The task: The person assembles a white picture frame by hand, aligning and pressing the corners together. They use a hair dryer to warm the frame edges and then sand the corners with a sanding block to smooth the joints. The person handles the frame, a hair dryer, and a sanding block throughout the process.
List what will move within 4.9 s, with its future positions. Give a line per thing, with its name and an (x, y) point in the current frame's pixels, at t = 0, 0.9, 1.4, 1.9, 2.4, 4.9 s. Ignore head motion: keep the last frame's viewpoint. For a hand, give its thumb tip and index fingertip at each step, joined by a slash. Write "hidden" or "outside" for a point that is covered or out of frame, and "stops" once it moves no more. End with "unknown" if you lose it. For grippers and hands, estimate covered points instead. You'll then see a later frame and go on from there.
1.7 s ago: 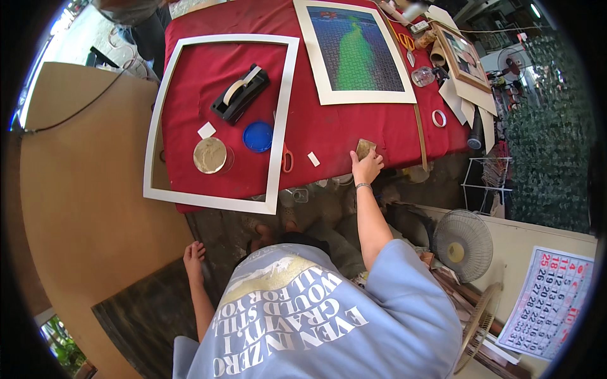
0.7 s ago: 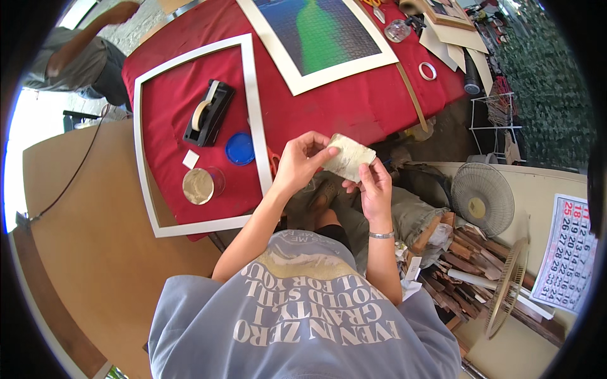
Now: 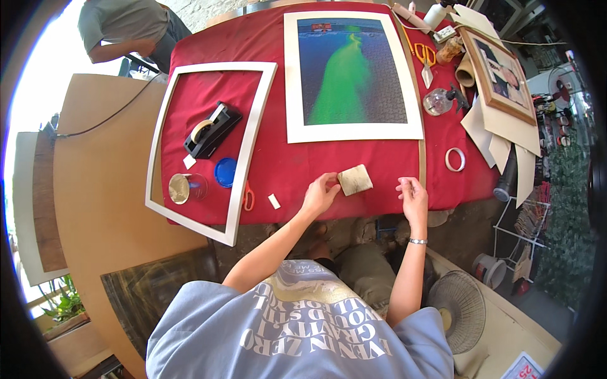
pink hair dryer: (411, 17) (411, 17) (407, 15) (407, 15) outside hidden
left hand: (337, 185)/(336, 179) (319, 165)/(315, 171) (319, 177)/(315, 178) (322, 178)/(318, 179) (323, 173)/(318, 175) unknown
right hand: (402, 179)/(398, 181) (403, 43)/(412, 39) (415, 24)/(421, 18) (418, 26)/(420, 18) outside (386, 120)/(379, 124)

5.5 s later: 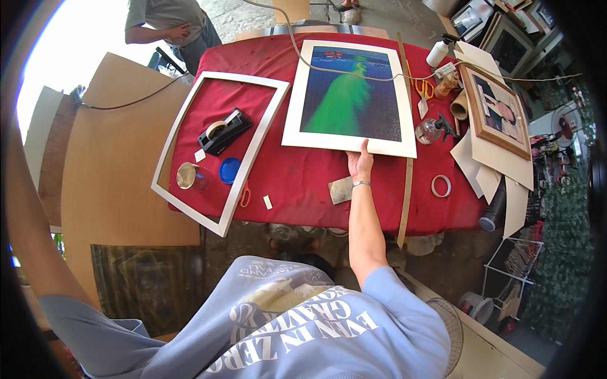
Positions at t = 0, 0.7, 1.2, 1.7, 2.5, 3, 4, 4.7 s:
pink hair dryer: hidden hidden hidden (283, 86) (293, 164) (285, 160) (207, 197) (204, 226)
matted green and blue puzzle picture: (350, 95) (325, 166) (371, 256) (528, 176) (504, 131) stops
left hand: (71, 66)/(66, 64) (105, 14)/(104, 14) unknown
right hand: (368, 139)/(362, 135) (351, 239)/(344, 228) (345, 351)/(350, 336) (514, 246)/(512, 228) (503, 155)/(496, 148) (491, 149)/(483, 146) (248, 220)/(241, 198) (242, 238)/(245, 226)

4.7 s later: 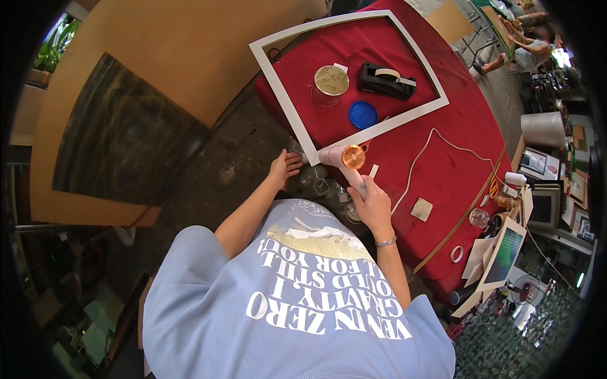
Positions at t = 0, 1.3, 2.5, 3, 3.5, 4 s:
pink hair dryer: (342, 157) (352, 163) (345, 166) (423, 181) (439, 187) (439, 187)
left hand: (284, 149)/(296, 153) (264, 176)/(272, 173) (106, 140)/(128, 103) (227, 141)/(246, 139) (315, 226)/(301, 205) (195, 69)/(173, 53)
right hand: (351, 190)/(360, 182) (350, 187)/(361, 179) (348, 187)/(361, 179) (406, 196)/(401, 199) (365, 221)/(379, 203) (241, 90)/(240, 54)

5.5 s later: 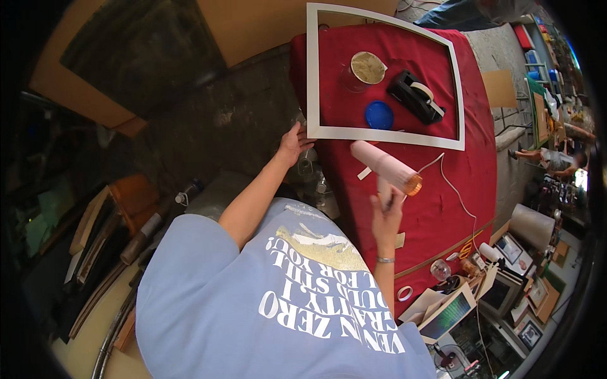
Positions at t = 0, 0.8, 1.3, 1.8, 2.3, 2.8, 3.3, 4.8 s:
pink hair dryer: (385, 168) (345, 136) (356, 136) (354, 125) (348, 125) (350, 124) (366, 129) (344, 183)
round blue lid: (378, 116) (378, 116) (374, 127) (393, 62) (368, 70) (371, 78) (368, 74) (428, 235)
clear plastic putty jar: (364, 72) (364, 72) (364, 72) (364, 72) (364, 72) (365, 77) (362, 76) (424, 225)
left hand: (298, 121)/(310, 127) (354, 106)/(361, 100) (356, 126)/(391, 124) (394, 84)/(399, 48) (363, 88)/(359, 65) (370, 94)/(389, 73) (373, 89)/(377, 75) (412, 237)/(436, 236)
right hand: (378, 195)/(390, 188) (336, 178)/(350, 164) (335, 180)/(353, 169) (337, 171)/(352, 158) (333, 172)/(346, 160) (328, 171)/(343, 160) (328, 169)/(343, 161) (312, 195)/(316, 179)

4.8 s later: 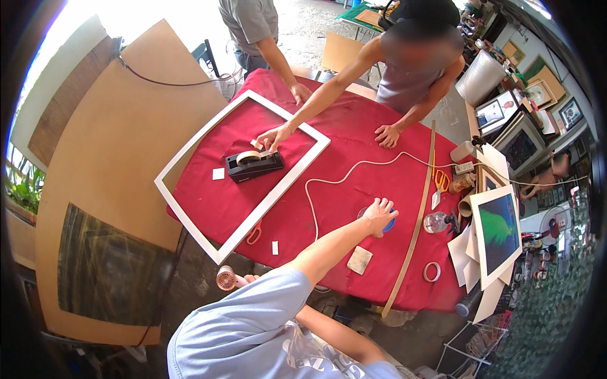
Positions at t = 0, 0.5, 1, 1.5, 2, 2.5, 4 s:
pink hair dryer: (229, 279) (236, 244) (220, 247) (214, 250) (215, 246) (214, 237) (219, 247)
left hand: (376, 237)/(394, 212) (385, 273)/(405, 229) (201, 282)/(211, 279) (210, 272)/(221, 270) (223, 320)/(228, 321) (224, 310)/(228, 310) (220, 264)/(230, 263)
right hand: (250, 296)/(245, 284) (248, 272)/(245, 255) (238, 266)/(241, 251) (230, 269)/(233, 253) (232, 265)/(235, 250) stops

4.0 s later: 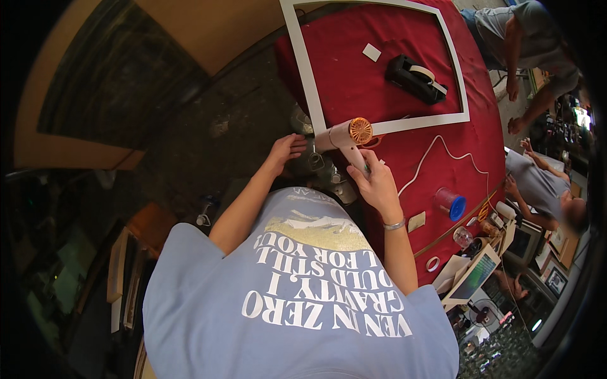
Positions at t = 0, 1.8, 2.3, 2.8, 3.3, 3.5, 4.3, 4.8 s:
pink hair dryer: (344, 135) (340, 134) (351, 123) (373, 137) (369, 149) (362, 149) (364, 136) (353, 142)
left hand: (293, 134)/(302, 137) (255, 214)/(257, 215) (261, 161)/(265, 159) (299, 138)/(309, 137) (299, 139)/(310, 140) (299, 139)/(310, 140) (301, 135)/(310, 137) (305, 134)/(314, 137)
right hand: (351, 165)/(359, 152) (350, 165)/(356, 151) (356, 157)/(363, 143) (366, 170)/(375, 158) (366, 179)/(374, 167) (360, 181)/(369, 170) (360, 172)/(367, 159) (355, 174)/(364, 159)

